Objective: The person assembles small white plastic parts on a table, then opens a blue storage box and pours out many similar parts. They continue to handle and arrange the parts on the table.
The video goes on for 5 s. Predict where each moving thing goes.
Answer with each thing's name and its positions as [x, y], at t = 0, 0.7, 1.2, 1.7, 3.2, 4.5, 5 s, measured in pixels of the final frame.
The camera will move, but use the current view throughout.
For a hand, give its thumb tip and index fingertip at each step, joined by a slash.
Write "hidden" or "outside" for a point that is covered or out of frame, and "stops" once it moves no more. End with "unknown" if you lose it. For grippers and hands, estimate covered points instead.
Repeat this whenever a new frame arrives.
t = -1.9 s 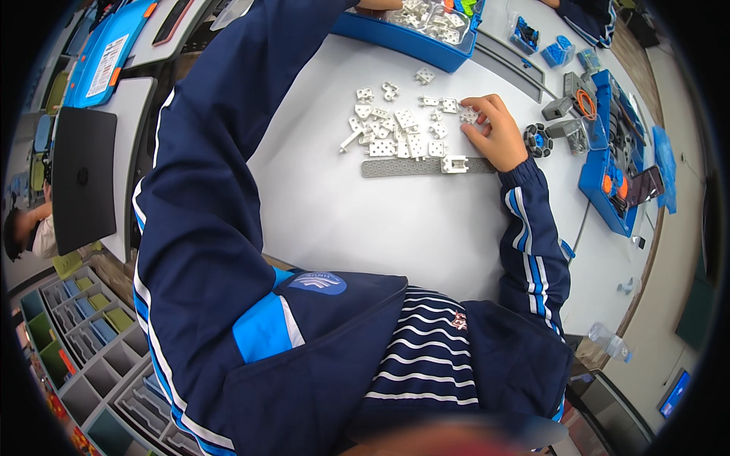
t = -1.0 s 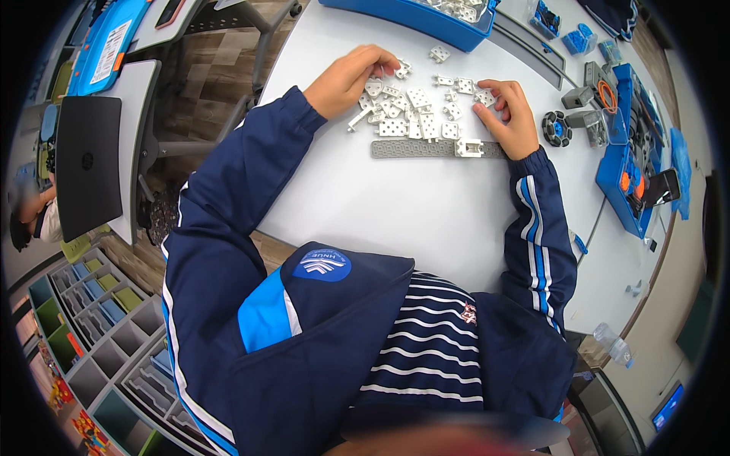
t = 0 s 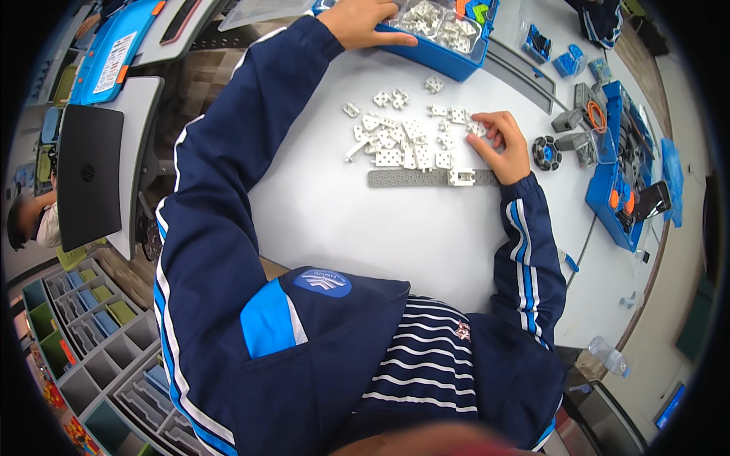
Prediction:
pile of small white plastic connectors: [404, 139] [404, 139] [404, 139] [404, 139] [418, 143] [406, 131] [406, 131]
left hand: [410, 42]/[385, 21] [441, 47]/[441, 20] [446, 40]/[435, 18] [444, 22]/[431, 12] [418, 137]/[414, 134] [390, 28]/[395, 11] [383, 15]/[392, 4]
right hand: [471, 138]/[475, 119] [470, 139]/[475, 120] [470, 140]/[474, 121] [479, 132]/[510, 90] [392, 18]/[414, 13] [425, 7]/[420, 2] [386, 23]/[414, 30]

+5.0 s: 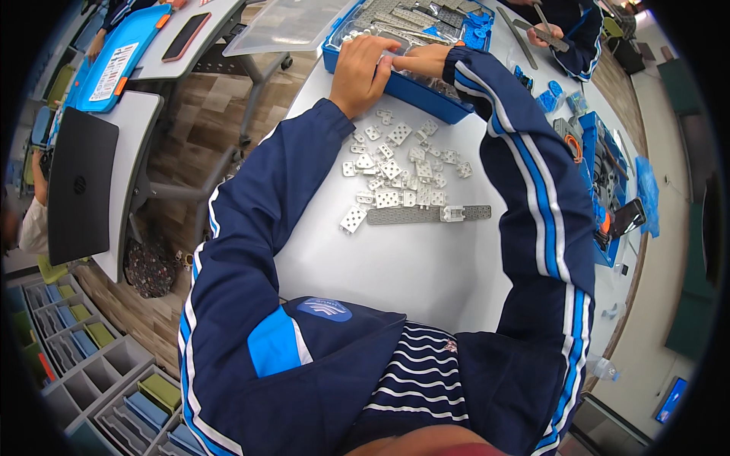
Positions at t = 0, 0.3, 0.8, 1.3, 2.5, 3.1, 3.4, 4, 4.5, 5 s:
pile of small white plastic connectors: [403, 170] [403, 170] [403, 170] [403, 170] [406, 173] [406, 166] [406, 166] [406, 166] [420, 171] [412, 166]
left hand: [387, 59]/[396, 48] [389, 60]/[398, 49] [423, 97]/[413, 47] [424, 96]/[411, 46] [413, 130]/[430, 111] [439, 86]/[423, 71] [429, 77]/[417, 74] [437, 65]/[426, 66] [417, 156]/[413, 150] [423, 70]/[416, 66]
right hand: [386, 65]/[409, 72] [393, 86]/[417, 68] [404, 88]/[417, 59] [407, 90]/[415, 57] [415, 176]/[421, 148] [424, 95]/[444, 67] [433, 85]/[442, 68] [435, 150]/[433, 146] [454, 106]/[450, 91] [430, 77]/[439, 72]

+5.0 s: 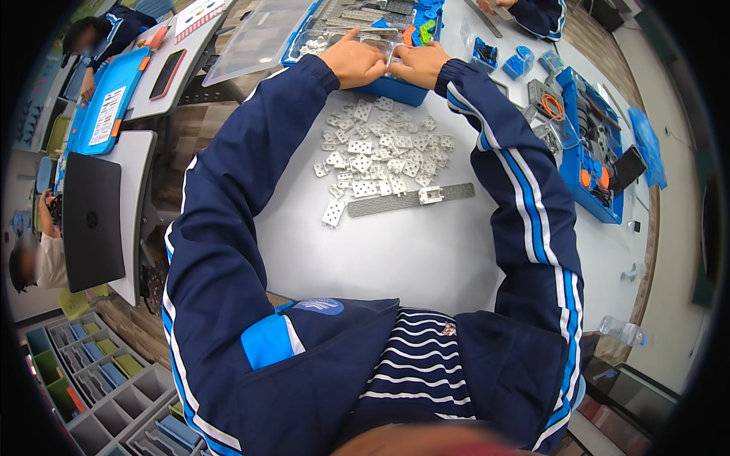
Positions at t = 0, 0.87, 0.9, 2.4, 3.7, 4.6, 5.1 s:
left hand: [381, 62]/[377, 60] [378, 64]/[377, 66] [377, 73]/[379, 74] [336, 95]/[338, 81] [345, 84]/[352, 74] [384, 49]/[384, 50] [372, 143]/[382, 135]
right hand: [391, 67]/[401, 62] [399, 68]/[400, 67] [396, 85]/[399, 81] [387, 95]/[401, 62] [388, 169]/[379, 151] [398, 97]/[400, 75] [406, 133]/[407, 124]

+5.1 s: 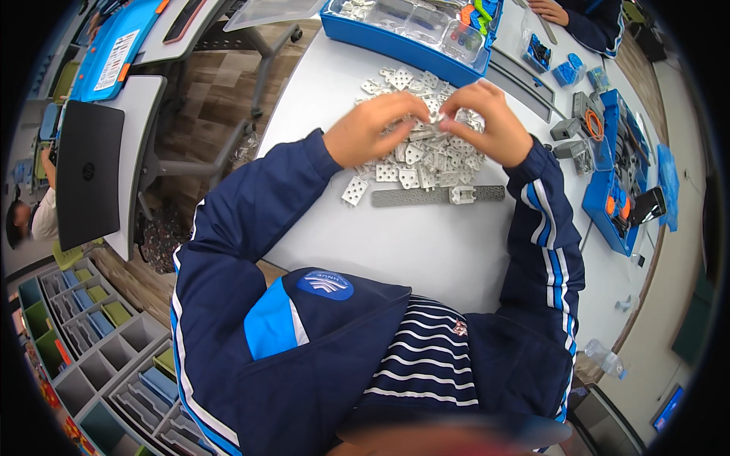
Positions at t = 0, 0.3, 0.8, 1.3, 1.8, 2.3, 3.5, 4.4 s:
left hand: [410, 121]/[423, 114] [406, 80]/[404, 65] [472, 28]/[471, 21] [401, 94]/[405, 86] [420, 121]/[412, 106] [420, 91]/[414, 89] [417, 140]/[422, 128] [406, 127]/[418, 105]
right hand: [448, 118]/[451, 108] [471, 110]/[468, 96] [471, 135]/[471, 114] [430, 124]/[427, 107] [443, 131]/[456, 121] [477, 35]/[488, 29] [488, 53]/[493, 42] [473, 177]/[473, 158]

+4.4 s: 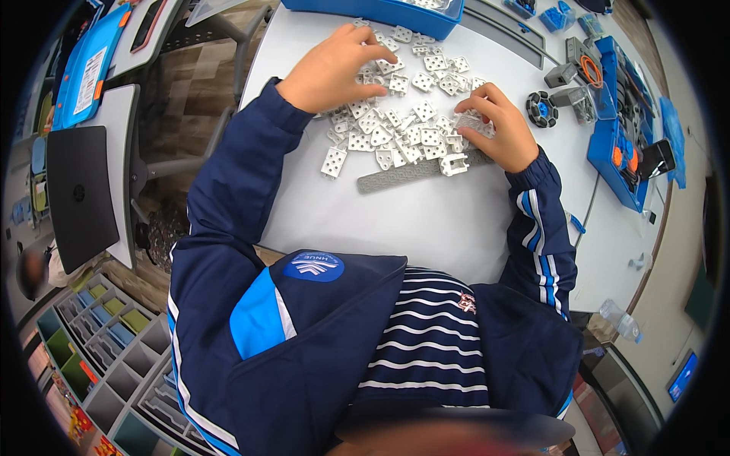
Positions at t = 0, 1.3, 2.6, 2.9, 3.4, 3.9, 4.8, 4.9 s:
small white plastic connector: [470, 120] [503, 131] [469, 59] outside hidden hidden hidden hidden
left hand: [381, 87]/[391, 62] outside [365, 79]/[371, 62] [385, 71]/[383, 56] [370, 58]/[374, 53] [338, 49]/[340, 46] outside outside
right hand: [463, 132]/[460, 112] [495, 138]/[497, 124] [467, 64]/[455, 49] outside outside [414, 40]/[414, 34] [381, 56]/[380, 45] [382, 64]/[380, 54]

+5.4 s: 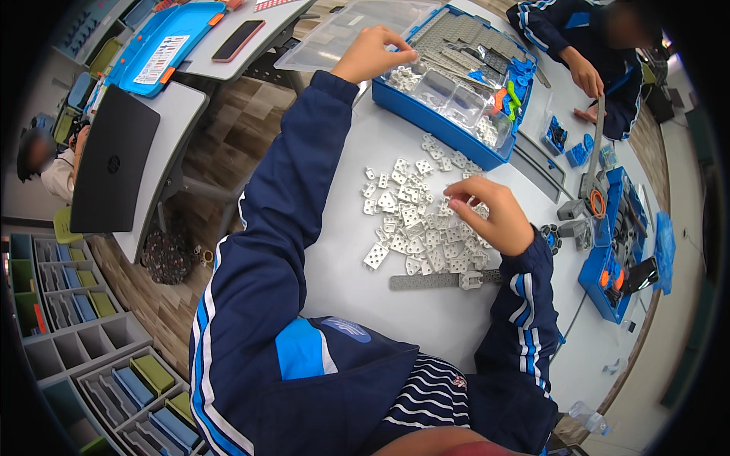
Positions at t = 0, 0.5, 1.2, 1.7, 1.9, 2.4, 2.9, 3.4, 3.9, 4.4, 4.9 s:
long gray beam with white connector: [451, 280] [451, 280] [451, 280] [451, 280] [451, 280] [451, 280] [451, 280] [451, 280] [451, 280] [451, 273] [446, 296]
long gray perforated beam: [593, 154] [593, 154] [535, 229] [533, 225] [534, 223] [534, 221] [534, 220] [525, 227] [525, 227] [535, 235] [454, 284]
left hand: [414, 57]/[407, 52] [407, 63]/[406, 58] [399, 72]/[404, 68] [389, 67]/[402, 66] [380, 73]/[397, 80] [383, 71]/[394, 80] [396, 80]/[400, 81] [392, 79]/[390, 75] [411, 76]/[404, 66] [407, 291]/[423, 279] [421, 300]/[434, 274]
right hand: [454, 205]/[451, 195] [451, 231]/[447, 225] [504, 271]/[505, 263] [527, 270]/[535, 257] [526, 269]/[533, 258] [528, 268]/[533, 260] [529, 267]/[534, 260] [530, 285]/[549, 278] [533, 306]/[551, 296] [520, 278]/[534, 269] [468, 316]/[486, 286]

